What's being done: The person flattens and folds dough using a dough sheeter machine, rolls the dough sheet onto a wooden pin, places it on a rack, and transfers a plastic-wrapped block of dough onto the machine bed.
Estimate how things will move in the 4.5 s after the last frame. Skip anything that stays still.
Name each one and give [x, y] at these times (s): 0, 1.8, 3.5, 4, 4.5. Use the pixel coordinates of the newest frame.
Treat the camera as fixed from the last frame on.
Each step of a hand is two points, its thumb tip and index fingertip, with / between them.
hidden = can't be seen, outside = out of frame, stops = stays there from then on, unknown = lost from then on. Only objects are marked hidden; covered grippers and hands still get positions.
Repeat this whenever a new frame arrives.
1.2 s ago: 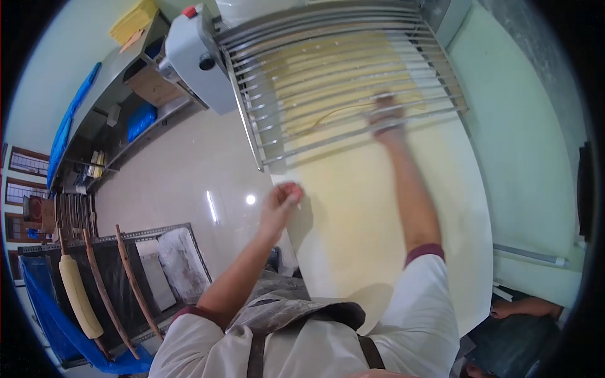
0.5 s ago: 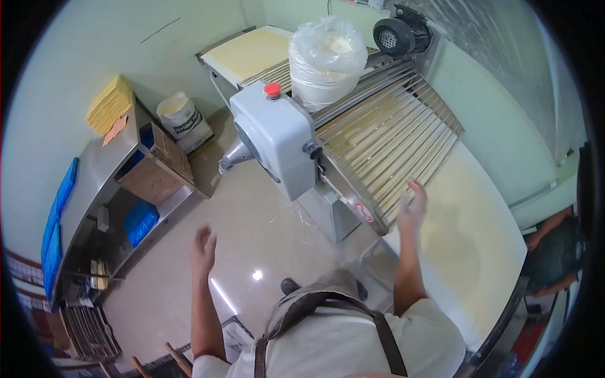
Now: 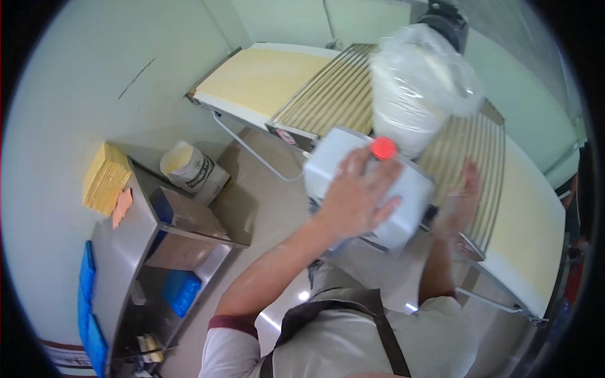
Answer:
long yellow dough sheet: [302, 87] [248, 79] [261, 60] [247, 49] [284, 80]
left hand: [395, 197]/[397, 164] [209, 77]/[207, 72] [264, 59]/[270, 61] [253, 54]/[257, 54] [308, 63]/[312, 58]
right hand: [453, 184]/[466, 164] [278, 90]/[292, 91] [311, 81]/[318, 77] [305, 72]/[311, 70] [290, 77]/[292, 82]

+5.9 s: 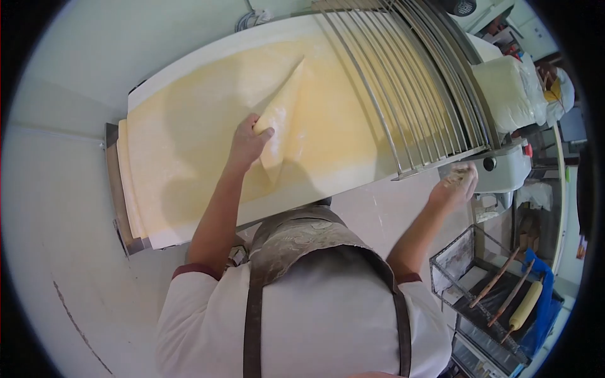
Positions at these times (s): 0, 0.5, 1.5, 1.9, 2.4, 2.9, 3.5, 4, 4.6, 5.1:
long yellow dough sheet: [274, 132] [262, 127] [288, 110] [262, 115] [258, 116] [273, 109] [299, 116] [327, 132] stops
left hand: [272, 127]/[269, 120] [244, 103]/[242, 88] [278, 38]/[272, 40] [265, 34]/[258, 37] [263, 41]/[264, 29] [274, 59]/[276, 41] [347, 166]/[345, 140] [405, 233]/[398, 220] [487, 209]/[486, 206] [491, 210]/[487, 207]
right hand: [449, 160]/[446, 153] [333, 150]/[345, 137] [317, 161]/[320, 156] [307, 171]/[311, 167] [299, 168]/[306, 162] [317, 167]/[321, 158] [458, 165]/[455, 151] [530, 169]/[531, 163] [531, 148]/[521, 142] [522, 133]/[513, 128]

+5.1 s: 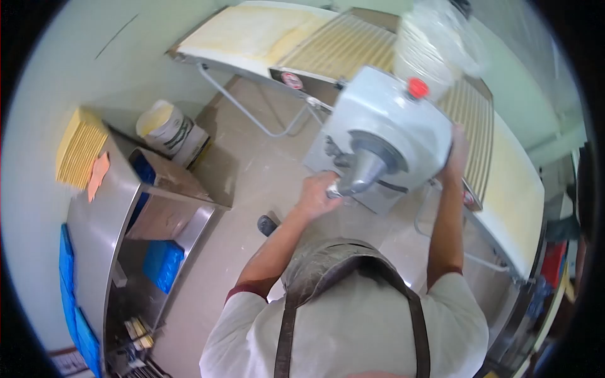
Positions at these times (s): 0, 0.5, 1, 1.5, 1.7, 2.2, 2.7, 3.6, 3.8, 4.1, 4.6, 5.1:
long yellow dough sheet: [274, 40] [274, 40] [244, 32] [248, 36] [248, 32] [254, 33] [250, 19] [252, 30] [248, 24] [250, 27] stops
grey sheeter adjustment lever: [354, 180] [335, 175] stops
left hand: [343, 194]/[337, 178] [214, 153]/[208, 146] [255, 43]/[256, 34] [236, 16]/[240, 9] [254, 9]/[258, 4] [269, 9]/[272, 10] outside [271, 8]/[273, 11] outside/[277, 2] [273, 4]/[274, 8] stops
right hand: [456, 123]/[445, 117] [480, 78]/[481, 75] [516, 80]/[521, 83] [241, 38]/[250, 40] [239, 53]/[248, 50] [242, 46]/[249, 49] [229, 27]/[238, 31] [229, 40]/[240, 43] [229, 32]/[239, 30] [228, 38]/[239, 43] stops

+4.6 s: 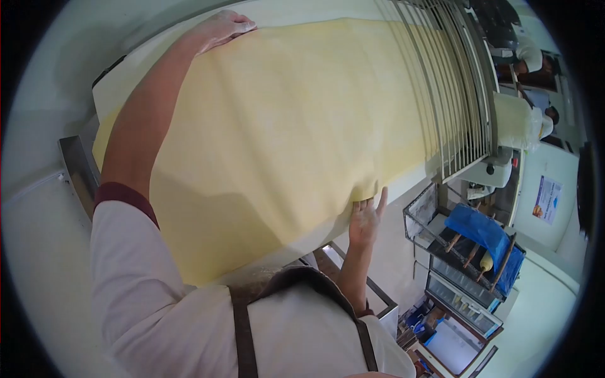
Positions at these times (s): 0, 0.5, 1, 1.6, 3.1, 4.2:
long yellow dough sheet: [279, 137] [277, 136] [268, 137] [257, 153] hidden [287, 148]
left hand: [252, 28]/[250, 31] [242, 29]/[240, 30] [204, 32]/[204, 34] [193, 35]/[197, 33] unknown
right hand: [370, 201]/[383, 186] [378, 202]/[393, 187] [364, 205]/[374, 188] [342, 220]/[349, 204] unknown

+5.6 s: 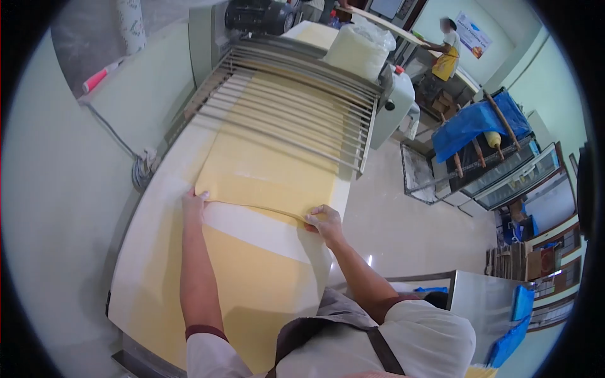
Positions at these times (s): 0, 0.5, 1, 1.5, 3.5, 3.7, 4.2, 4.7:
long yellow dough sheet: [274, 156] [286, 126] [306, 105] [438, 56] stops
floury reddish wooden rolling pin: [477, 149] [477, 149] [477, 149] [477, 149] [477, 149] [477, 149] [472, 137] [459, 165]
left hand: [207, 187]/[203, 180] [213, 143]/[212, 140] [316, 141]/[318, 131] [307, 141]/[301, 134] [440, 79]/[438, 72] [437, 80]/[436, 72] [411, 78]/[404, 68] [411, 78]/[407, 69]
right hand: [308, 214]/[309, 216] [330, 183]/[328, 180] [365, 163]/[361, 158] [432, 128]/[432, 124] [513, 133]/[514, 132] [508, 124]/[509, 120] [476, 149]/[479, 147] [451, 165]/[452, 152]

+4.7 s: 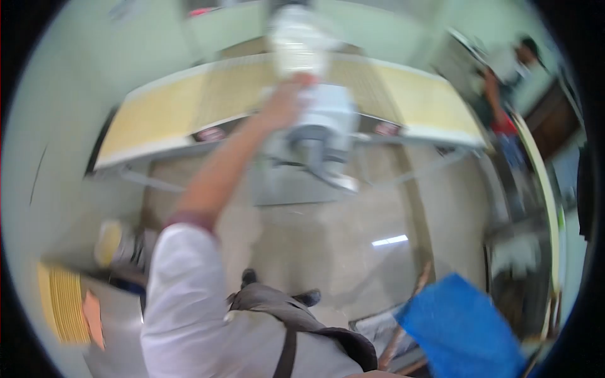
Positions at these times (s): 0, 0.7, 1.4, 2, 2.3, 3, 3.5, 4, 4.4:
long yellow dough sheet: [406, 99] [406, 99] [406, 99] [138, 108] [136, 105] [143, 104] [143, 98] [151, 106] [189, 110]
floury reddish wooden rolling pin: [329, 353] [127, 173] [146, 114] [140, 112] [136, 110] [136, 110] [136, 110] [133, 110] [158, 105]
left hand: [307, 97]/[310, 80] [250, 107]/[257, 70] [121, 122]/[118, 114] [117, 131]/[120, 131] [118, 123]/[121, 125] [129, 106]/[130, 111] [143, 85]/[144, 87] [145, 101]/[149, 93] [171, 77]/[173, 76]
right hand: [370, 358]/[392, 353] [186, 213]/[194, 201] [129, 151]/[139, 141] [118, 146]/[124, 133] [112, 135]/[117, 123] [116, 131]/[117, 124] [125, 125]/[127, 121] [123, 130]/[131, 120] [139, 144]/[145, 134]

